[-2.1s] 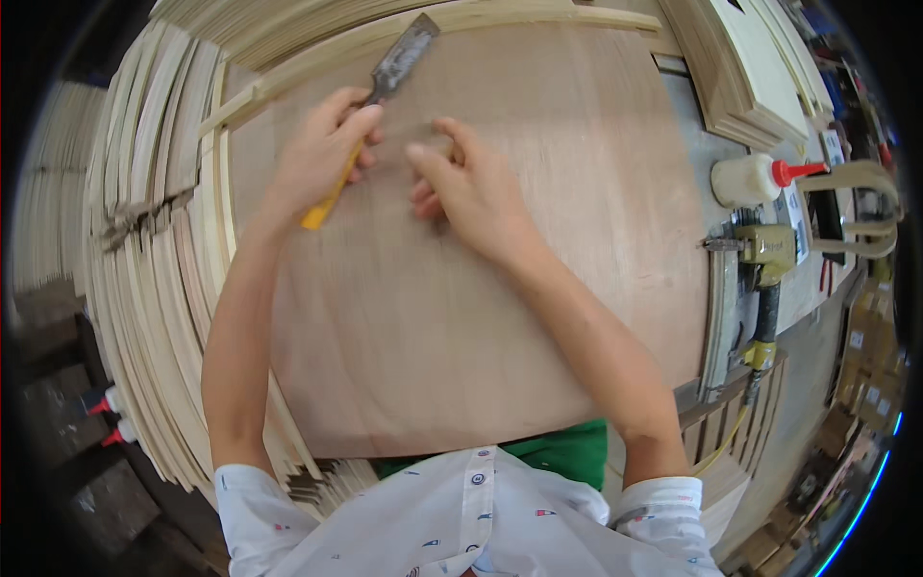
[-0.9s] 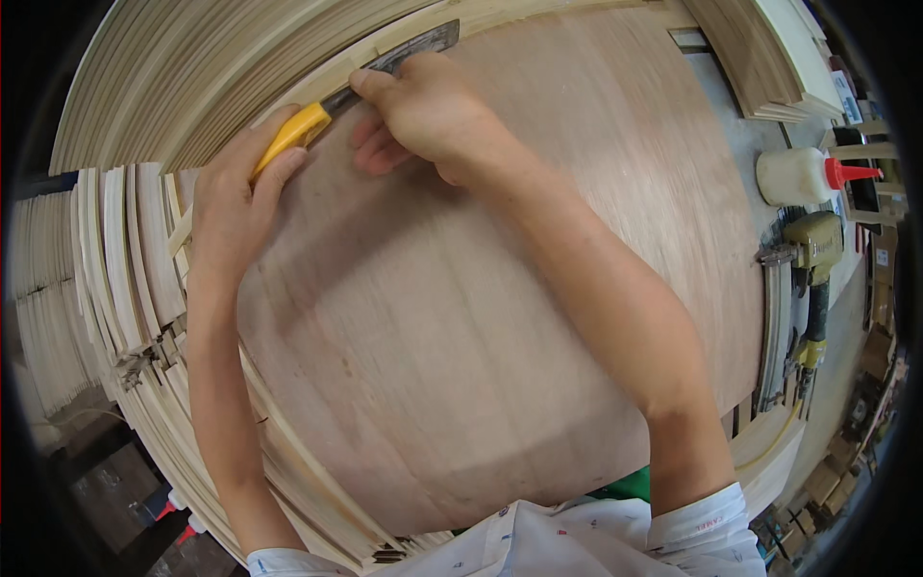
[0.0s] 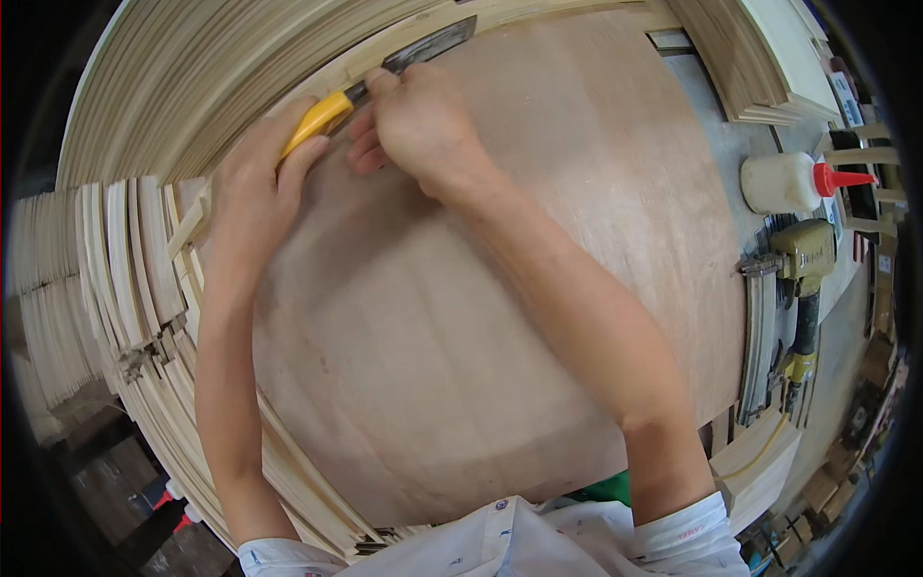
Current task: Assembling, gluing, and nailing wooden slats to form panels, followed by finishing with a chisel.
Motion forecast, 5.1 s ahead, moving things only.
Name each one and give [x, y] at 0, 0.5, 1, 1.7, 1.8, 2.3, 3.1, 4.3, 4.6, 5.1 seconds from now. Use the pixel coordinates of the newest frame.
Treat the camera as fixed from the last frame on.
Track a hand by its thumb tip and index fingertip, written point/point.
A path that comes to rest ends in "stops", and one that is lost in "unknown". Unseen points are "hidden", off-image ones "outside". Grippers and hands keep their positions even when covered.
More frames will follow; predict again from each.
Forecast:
chisel with yellow handle: [369, 84] [419, 57] [434, 51] [409, 70] [421, 59] [407, 68] [409, 66] [322, 132] [293, 151] [345, 105]
left hand: [326, 128]/[317, 93] [360, 103]/[351, 70] [372, 93]/[360, 59] [362, 117]/[350, 83] [370, 109]/[357, 75] [363, 107]/[351, 73] [366, 108]/[353, 75] [277, 197]/[263, 160] [258, 215]/[245, 180] [299, 157]/[289, 124]
right hand: [373, 70]/[364, 104] [416, 45]/[395, 76] [434, 37]/[403, 71] [421, 49]/[391, 88] [416, 48]/[388, 85] [421, 51]/[394, 90] [427, 49]/[396, 87] [320, 130]/[315, 158] [286, 160]/[288, 178] [329, 112]/[319, 137]

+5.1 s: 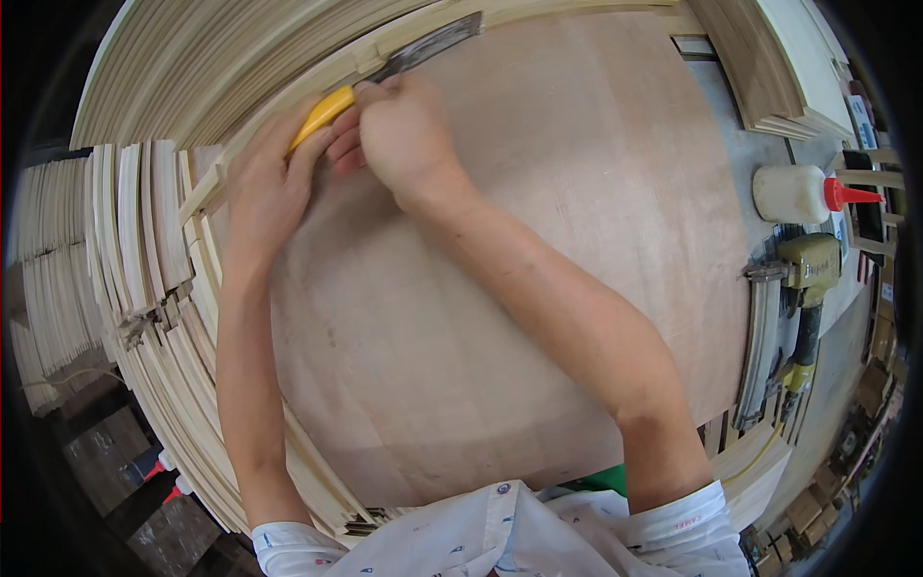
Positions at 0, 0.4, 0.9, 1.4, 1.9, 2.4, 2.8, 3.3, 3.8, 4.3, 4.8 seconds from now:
chisel with yellow handle: [375, 79] [563, 1] [548, 287] [542, 486] [581, 481] [598, 471] [620, 460] [615, 453] [616, 449] [604, 474] [604, 468]
left hand: [324, 127]/[316, 94] [513, 18]/outside [473, 351]/[472, 297] [507, 515]/[503, 487] [541, 515]/[543, 488] [555, 510]/[559, 484] [574, 509]/[578, 488] [570, 501]/[572, 479] [575, 499]/[573, 479] [567, 505]/[570, 476] [568, 503]/[571, 474]
right hand: [358, 84]/[346, 108] outside/[526, 8] [728, 247]/[683, 199] [625, 438]/[619, 421] [672, 434]/[665, 423] [679, 429]/[670, 420] [697, 415]/[689, 405] [700, 416]/[691, 407] [685, 407]/[675, 415] [686, 378]/[683, 385] [652, 388]/[651, 393]

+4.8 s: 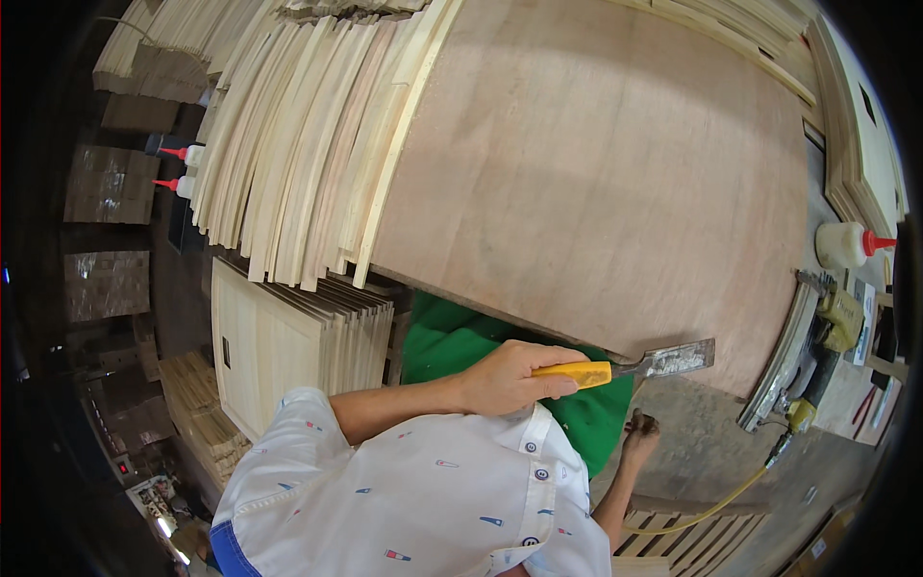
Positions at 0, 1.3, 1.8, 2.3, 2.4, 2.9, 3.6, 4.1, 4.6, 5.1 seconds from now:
chisel with yellow handle: [626, 369] [434, 35] [437, 27] [443, 28] [442, 25] outside outside outside [616, 45] [674, 120]
left hand: [573, 385]/[585, 367] [426, 38]/[425, 30] [417, 28]/[425, 24] [419, 24]/[430, 21] [416, 24]/[426, 20] [498, 29]/[486, 0] [526, 18]/outside [519, 13]/outside [540, 10]/[542, 12] [522, 60]/[524, 69]
right hand: [641, 410]/[636, 416] [429, 36]/[445, 27] [432, 25]/[451, 21] [437, 23]/[456, 22] [436, 20]/[457, 19] [565, 8]/outside [554, 3]/outside [555, 4]/outside [651, 80]/[634, 49] [682, 146]/[670, 111]

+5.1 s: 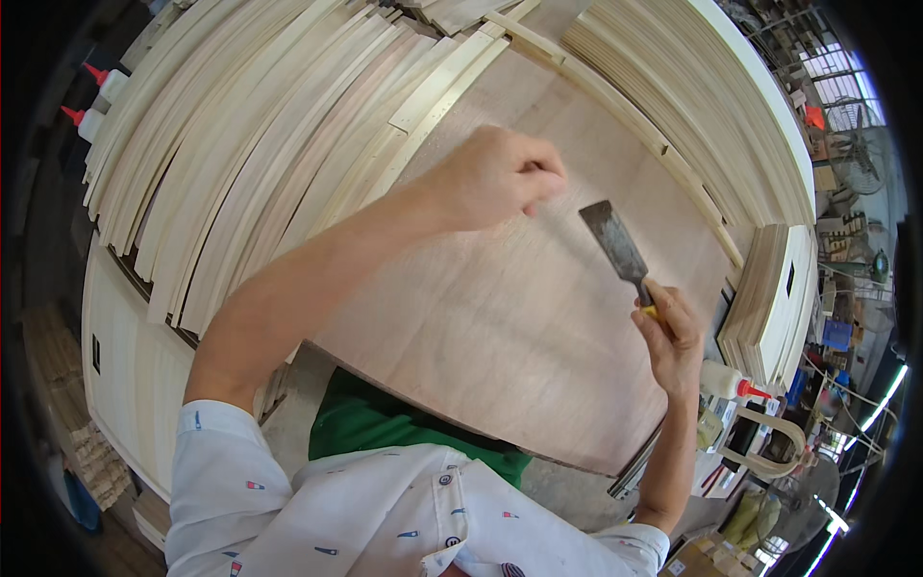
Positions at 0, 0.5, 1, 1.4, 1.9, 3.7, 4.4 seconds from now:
chisel with yellow handle: [642, 291] [590, 101] [586, 96] [576, 85] [617, 108] [358, 400] [339, 390]
left hand: [556, 193]/[549, 197] [563, 119]/[555, 109] [572, 112]/[562, 103] [566, 105]/[559, 93] [545, 62]/[535, 61] [262, 377]/[272, 356] [322, 407]/[325, 377]
right hand: [637, 313]/[643, 283] [597, 119]/[596, 99] [590, 112]/[590, 93] [584, 99]/[585, 84] [621, 131]/[622, 111] [361, 412]/[343, 381] [331, 408]/[330, 359]

